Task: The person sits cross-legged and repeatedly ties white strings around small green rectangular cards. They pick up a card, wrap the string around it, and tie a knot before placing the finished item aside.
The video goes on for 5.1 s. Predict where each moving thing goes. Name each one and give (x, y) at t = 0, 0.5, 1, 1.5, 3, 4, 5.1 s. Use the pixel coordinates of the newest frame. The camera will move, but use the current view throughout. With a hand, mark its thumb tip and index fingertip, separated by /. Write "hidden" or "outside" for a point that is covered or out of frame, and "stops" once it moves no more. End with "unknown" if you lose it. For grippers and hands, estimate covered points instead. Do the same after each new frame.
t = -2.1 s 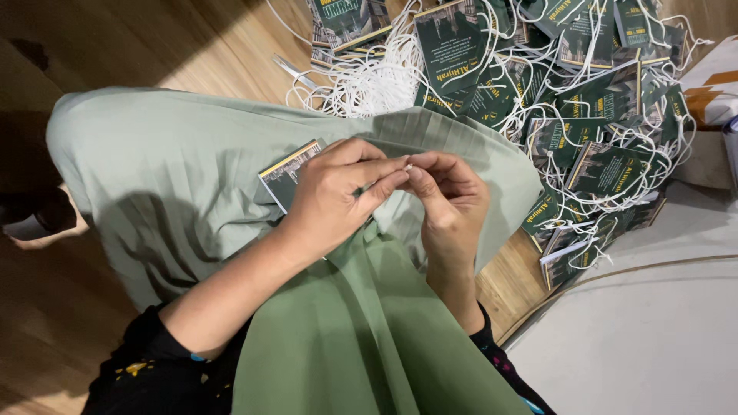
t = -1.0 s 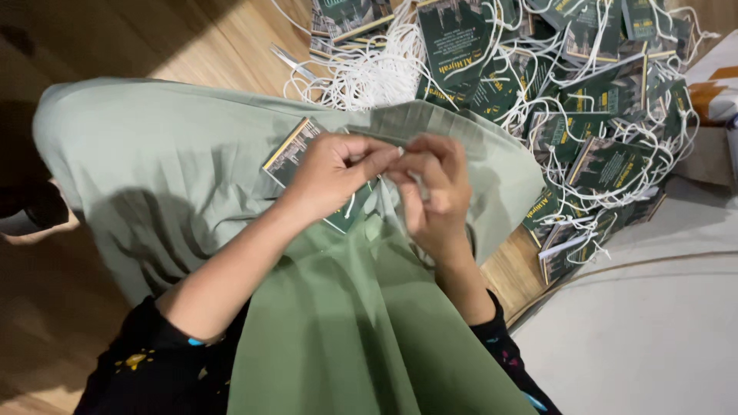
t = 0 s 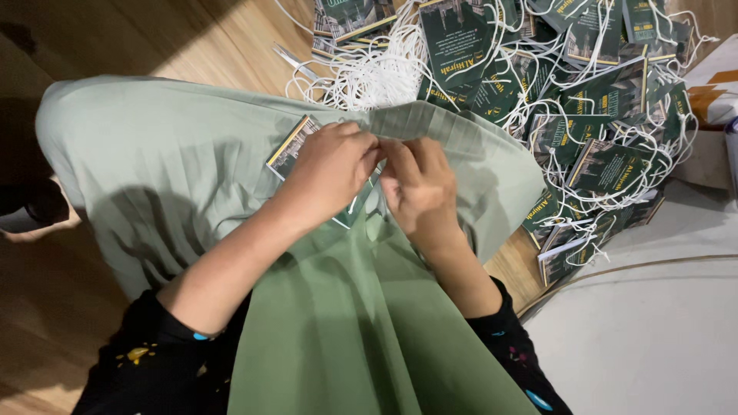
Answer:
green booklet card: (319, 171) (319, 171) (319, 171) (319, 171) (314, 138) (515, 8) (515, 8)
green booklet card: (354, 13) (354, 13) (354, 13) (354, 13) (354, 13) outside outside
white string: (379, 152) (377, 157) (367, 147) (386, 148) (368, 141) outside outside
left hand: (378, 153)/(374, 155) (372, 159)/(363, 150) (357, 143)/(370, 142) (376, 147)/(384, 143) (362, 126)/(359, 129) outside outside
right hand: (391, 159)/(385, 147) (379, 156)/(380, 153) (375, 153)/(377, 145) (381, 153)/(391, 150) (368, 154)/(371, 153) (355, 67)/(351, 57) (471, 131)/(476, 118)

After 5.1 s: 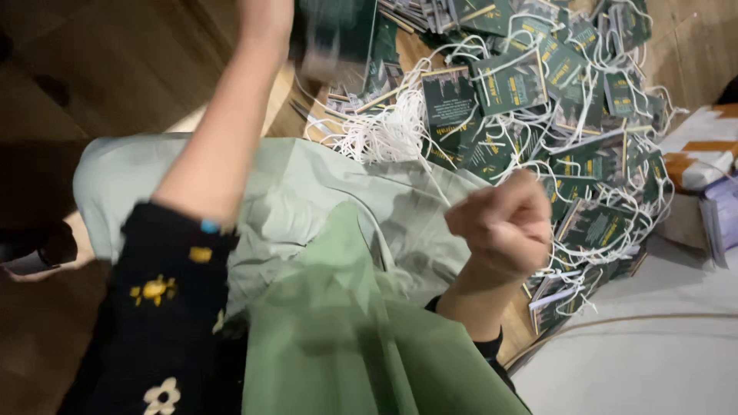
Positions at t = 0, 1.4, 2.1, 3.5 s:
green booklet card: (337, 35) (369, 217) (394, 212) (396, 227)
white string: (438, 188) (460, 208) (406, 220) (410, 233)
left hand: outside (319, 151)/(320, 145) (379, 218)/(355, 199) (389, 241)/(383, 232)
right hand: (471, 216)/(475, 204) (474, 235)/(475, 239) (408, 226)/(418, 224) (403, 236)/(417, 235)

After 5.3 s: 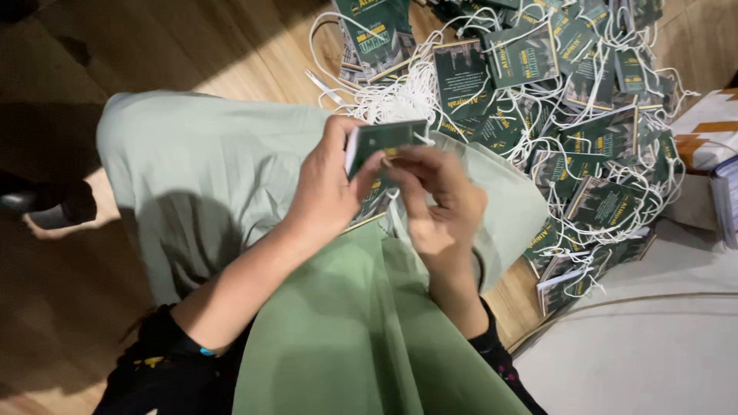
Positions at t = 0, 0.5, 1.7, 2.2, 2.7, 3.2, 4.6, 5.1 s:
green booklet card: (384, 161) (386, 149) (380, 160) (333, 148) (328, 150) (359, 198) (379, 187) (379, 187)
white string: (389, 165) (391, 163) (393, 180) (396, 177) (400, 188) (450, 225) (434, 222) (411, 219)
left hand: (376, 151)/(361, 131) (391, 170)/(368, 155) (391, 178)/(386, 172) (374, 179)/(392, 179) (371, 192)/(377, 195) (361, 241)/(362, 218) (461, 31)/(457, 42) (398, 120)/(393, 109)
right hand: (405, 172)/(416, 148) (396, 165)/(422, 181) (392, 173)/(399, 178) (405, 190)/(418, 178) (424, 179)/(424, 179) (591, 185)/(591, 195) (522, 179)/(521, 181) (499, 178)/(498, 174)

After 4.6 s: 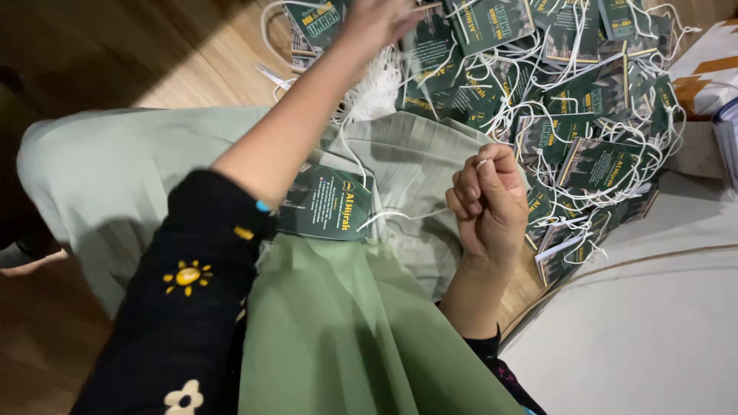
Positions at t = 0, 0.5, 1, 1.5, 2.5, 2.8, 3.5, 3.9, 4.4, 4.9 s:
white string: (404, 216) (385, 212) (370, 170) (342, 190) (359, 155) (358, 155) (393, 151) (385, 158) (406, 153) (389, 155)
left hand: outside/(408, 13) (365, 106)/(358, 94) (365, 109)/(367, 91) (335, 149)/(349, 141) (300, 105)/(334, 54) (301, 101)/(349, 66) (389, 156)/(393, 151) (384, 160)/(391, 160) (381, 155)/(392, 174) (359, 146)/(360, 161)
right hand: (483, 163)/(483, 164) (461, 164)/(460, 158) (412, 158)/(406, 135) (335, 219)/(330, 220) (364, 158)/(364, 154) (358, 160)/(363, 159) (394, 156)/(396, 139) (390, 166)/(398, 145) (423, 149)/(424, 146) (417, 156)/(421, 156)

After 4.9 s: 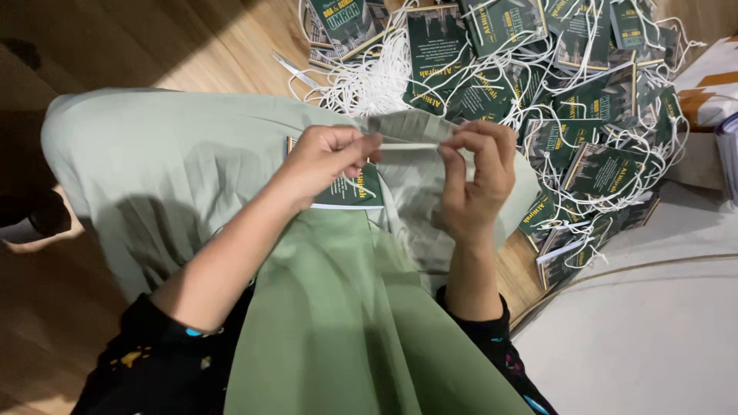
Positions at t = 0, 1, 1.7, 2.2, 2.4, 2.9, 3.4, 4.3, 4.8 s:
green booklet card: (336, 173) (336, 173) (336, 173) (336, 173) (336, 173) (323, 171) (319, 176) (507, 31) (521, 59)
green booklet card: (345, 21) (345, 21) (345, 21) (345, 21) (345, 21) (345, 21) (345, 21) (345, 21) outside
white string: (408, 146) (390, 147) (386, 161) (379, 145) (386, 146) (364, 153) (355, 162) (457, 75) (455, 60)
left hand: (378, 137)/(377, 152) (391, 152)/(389, 156) (386, 161)/(373, 158) (373, 144)/(378, 142) (377, 148)/(383, 144) (384, 154)/(376, 149) (350, 151)/(353, 151) (317, 12)/(311, 25) outside
right hand: (437, 148)/(440, 149) (392, 155)/(405, 145) (392, 157)/(387, 154) (384, 151)/(386, 144) (390, 147)/(392, 145) (386, 157)/(392, 148) (350, 187)/(350, 150) (434, 66)/(415, 69) (381, 15)/(384, 0)

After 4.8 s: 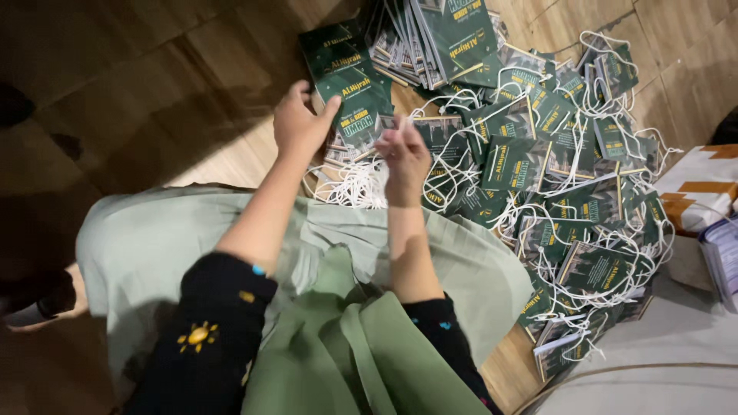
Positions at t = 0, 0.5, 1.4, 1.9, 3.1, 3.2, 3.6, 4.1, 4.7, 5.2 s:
green booklet card: (355, 113) (396, 108) (409, 319) (409, 323) (409, 332) (412, 333) (406, 320) (411, 332) (404, 337) (391, 330)
white string: (401, 124) (448, 171) (456, 291) (433, 323) (434, 305) (442, 305) (415, 305) (433, 338) (427, 317) (410, 315)
left hand: (340, 104)/(315, 91) (381, 120)/(366, 104) (397, 308)/(386, 301) (394, 313)/(387, 307) (407, 330)/(400, 323) (409, 335)/(405, 329) (400, 338)/(404, 338) (407, 353)/(410, 349) (396, 339)/(398, 337) (391, 356)/(402, 356)
right hand: (394, 127)/(397, 115) (453, 174)/(457, 168) (415, 305)/(417, 312) (414, 313)/(440, 294) (424, 311)/(430, 316) (425, 314)/(427, 321) (419, 321)/(425, 314) (427, 324)/(431, 327) (414, 319)/(427, 324) (419, 330)/(403, 328)

